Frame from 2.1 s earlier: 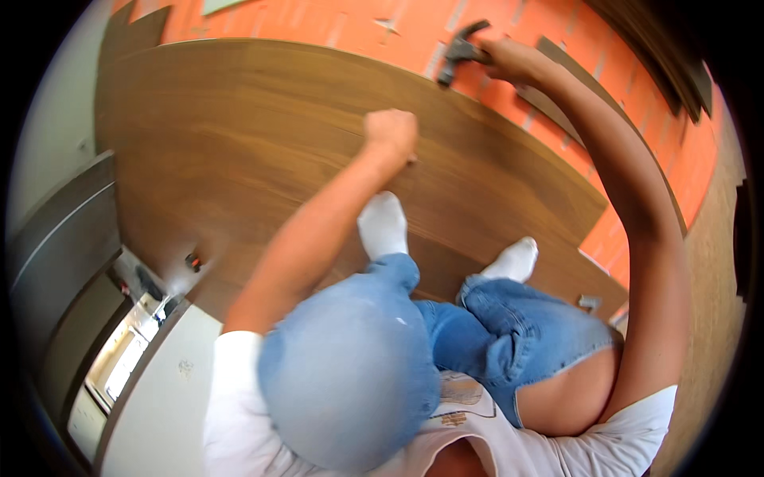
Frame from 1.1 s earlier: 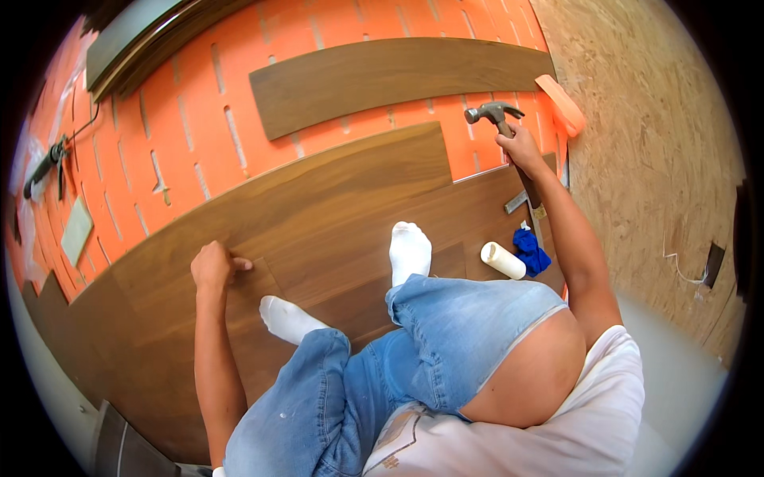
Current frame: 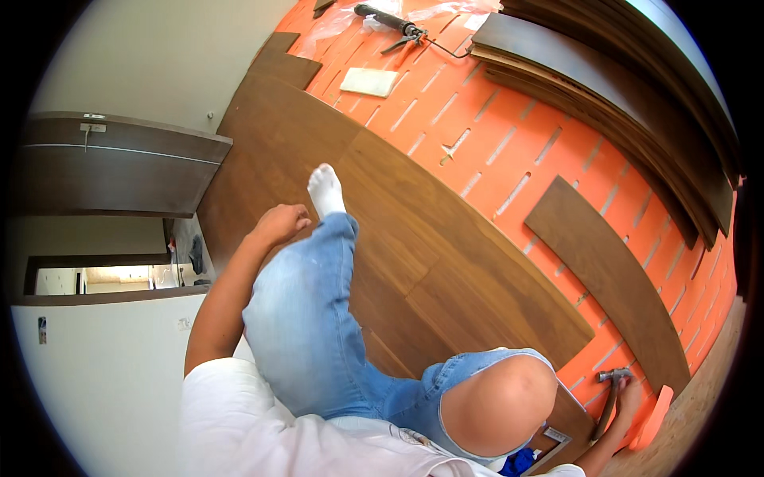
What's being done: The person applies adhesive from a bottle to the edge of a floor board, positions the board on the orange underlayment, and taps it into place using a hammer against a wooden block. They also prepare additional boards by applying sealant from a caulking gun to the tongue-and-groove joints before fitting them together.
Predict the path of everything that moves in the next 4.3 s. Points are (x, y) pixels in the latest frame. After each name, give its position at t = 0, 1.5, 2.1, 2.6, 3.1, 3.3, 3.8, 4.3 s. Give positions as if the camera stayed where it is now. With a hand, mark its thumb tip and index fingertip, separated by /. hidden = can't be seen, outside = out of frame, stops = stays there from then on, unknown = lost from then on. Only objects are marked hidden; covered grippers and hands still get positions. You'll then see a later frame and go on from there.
claw hammer: (612, 391) (593, 334) stops
black caulking gun: (389, 20) (397, 24) (379, 15) outside outside outside outside outside
white tapping block: (369, 81) (361, 60) (344, 56) (357, 29) (344, 13) (364, 4) (387, 17) (383, 12)
crumpled clear plastic bag: (380, 17) (380, 17) (380, 17) (380, 17) (380, 17) (380, 17) (380, 17) (409, 24)
clear plastic wrapper: (327, 29) (327, 29) (327, 29) (327, 29) (336, 8) (345, 21) (351, 27) (351, 27)
left hand: (310, 223)/(306, 219) (364, 76)/(376, 54) (349, 69)/(360, 50) (364, 35)/(369, 19) (352, 20)/(346, 3) (370, 11)/outside (391, 24)/(394, 11) (389, 32)/(399, 34)
right hand: (623, 381)/(628, 383) (423, 52)/(423, 55) (408, 32)/(411, 31) (402, 11)/(407, 11) (417, 18)/(425, 17) (427, 23)/(440, 22) (440, 23)/(468, 27) (454, 10)/(493, 13)

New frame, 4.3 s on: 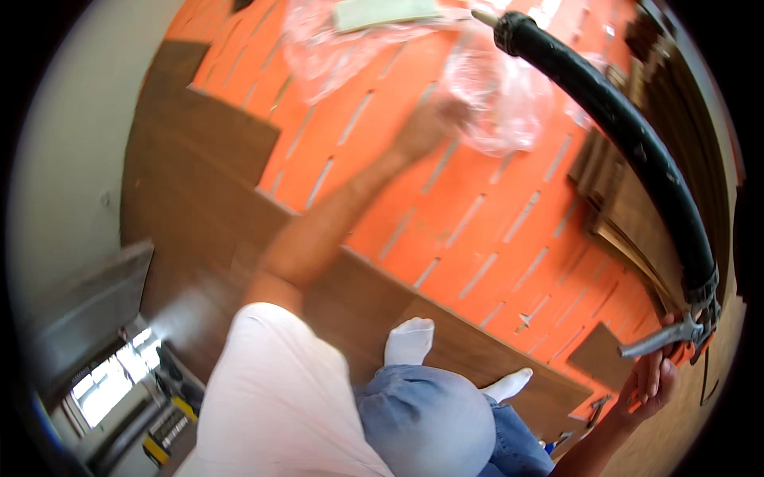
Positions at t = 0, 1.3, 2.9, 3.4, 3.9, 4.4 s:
black caulking gun: (639, 137) (407, 250) (543, 330) (515, 363) (523, 354) (538, 344)
crumpled clear plastic bag: (495, 95) (489, 122) stops
left hand: (459, 108)/(464, 103) (349, 224)/(372, 219) (484, 296)/(511, 290) (478, 343)/(496, 342) (489, 334)/(505, 334) (504, 318)/(519, 319)
right hand: (666, 362)/(678, 316) (536, 348)/(526, 340) (608, 464)/(595, 432) (575, 463)/(568, 451) (583, 456)/(570, 447) (584, 460)/(569, 442)

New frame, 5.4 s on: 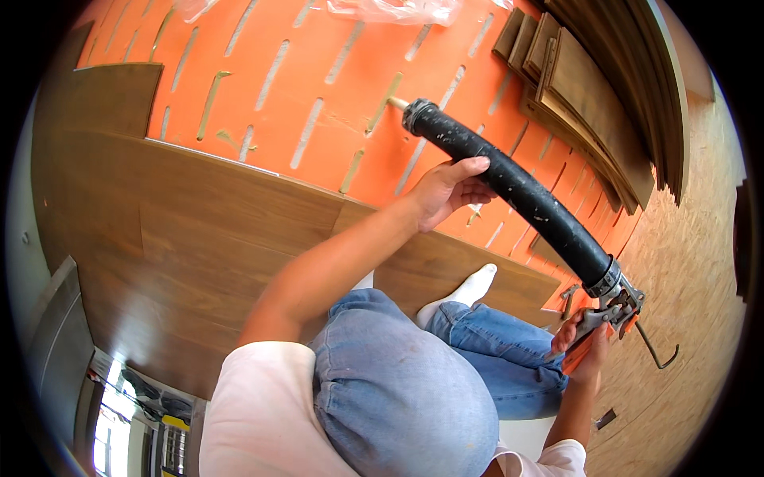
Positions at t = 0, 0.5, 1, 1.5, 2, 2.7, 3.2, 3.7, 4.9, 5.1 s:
black caulking gun: (525, 194) (531, 237) (554, 263) (564, 263) (550, 275) (573, 276) (588, 252) (594, 257) (558, 302) (560, 301)
left hand: (482, 161)/(495, 170) (496, 226)/(503, 234) (523, 248)/(522, 265) (536, 239)/(532, 260) (521, 260)/(517, 281) (549, 256)/(541, 278) (563, 226)/(556, 247) (579, 237)/(569, 256) (538, 291)/(526, 310) (538, 289)/(526, 309)
right hand: (611, 324)/(578, 318) (617, 365)/(575, 350) (569, 395)/(550, 380) (564, 384)/(546, 375) (564, 399)/(537, 396) (573, 418)/(549, 384) (575, 368)/(561, 355) (574, 369)/(564, 355) (546, 420)/(522, 410) (557, 437)/(528, 405)

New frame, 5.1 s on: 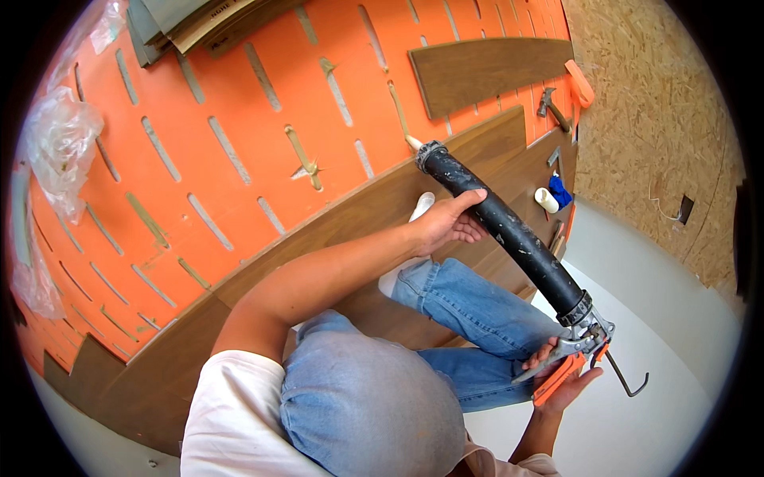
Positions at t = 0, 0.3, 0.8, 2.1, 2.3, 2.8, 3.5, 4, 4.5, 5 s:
black caulking gun: (510, 230) (511, 235) (484, 241) hidden hidden hidden hidden hidden hidden hidden
brown wooden floor board: (492, 69) (492, 69) (492, 69) (492, 69) (492, 69) (492, 69) (492, 64) (517, 69) (533, 71) (538, 73)
left hand: (482, 191)/(487, 220) (479, 192)/(486, 222) (445, 202)/(462, 210) (251, 292)/(247, 270) (259, 287)/(254, 265) (261, 256)/(259, 238) (390, 66)/(395, 46) (428, 57)/(404, 49) (477, 36)/(451, 45) (481, 43)/(457, 44)
right hand: (603, 367)/(554, 340) (605, 362)/(557, 339) (597, 339)/(565, 319) unknown

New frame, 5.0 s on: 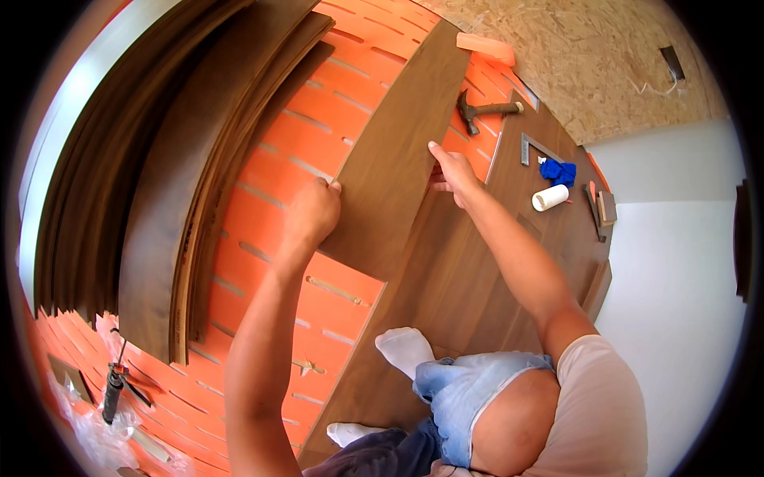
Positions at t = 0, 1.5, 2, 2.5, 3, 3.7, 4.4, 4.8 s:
brown wooden floor board: (400, 149) (356, 147) (339, 267) (289, 314) (290, 281) (259, 291) (234, 399) (222, 412)
white glue bottle: (550, 198) (550, 198) (550, 198) (550, 198) (550, 198) (546, 202) (450, 154) outside
left hand: (335, 184)/(327, 195) (272, 219)/(288, 239) (222, 375)/(224, 384) (200, 432)/(206, 436) (224, 475)/(218, 460) (196, 473)/(195, 462) (219, 442)/(222, 434) (221, 427)/(226, 422)
right hand: (432, 145)/(432, 165) (386, 100)/(391, 139) (371, 264)/(354, 254) (311, 330)/(294, 322) (298, 327)/(285, 328) (552, 200)/(547, 188) (457, 147)/(433, 126) outside/(251, 453)

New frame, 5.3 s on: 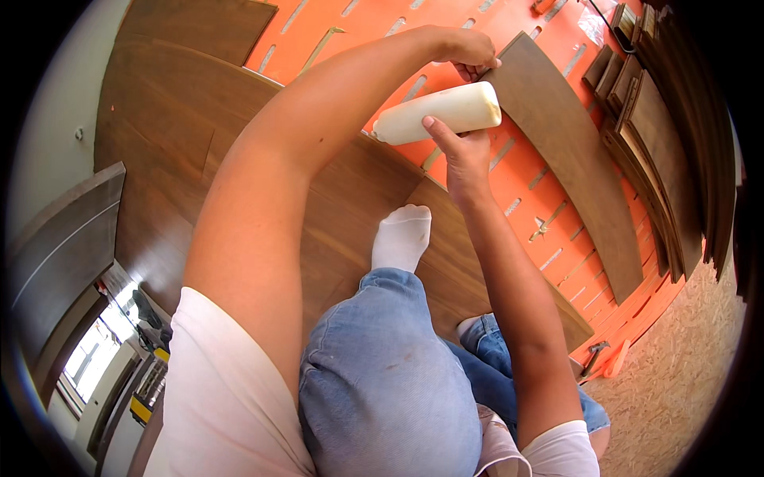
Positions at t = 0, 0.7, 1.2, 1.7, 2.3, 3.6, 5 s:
brown wooden floor board: (578, 157) (585, 162) (575, 166) (583, 172) (555, 210) (503, 162) (458, 144)
white glue bottle: (438, 113) (531, 194) (597, 288) (601, 307) (644, 245) (653, 241) (653, 241)
left hand: (501, 65)/(489, 73) (497, 51)/(483, 59) (473, 42)/(460, 51) (478, 38)/(466, 48) (435, 95)/(423, 115) (315, 48)/(306, 62) (437, 75)/(416, 68)
right hand: (431, 118)/(440, 103) (513, 203)/(521, 186) (587, 288)/(595, 279) (592, 323)/(605, 307) (649, 256)/(651, 245) (635, 298)/(623, 286) (616, 269)/(598, 260)

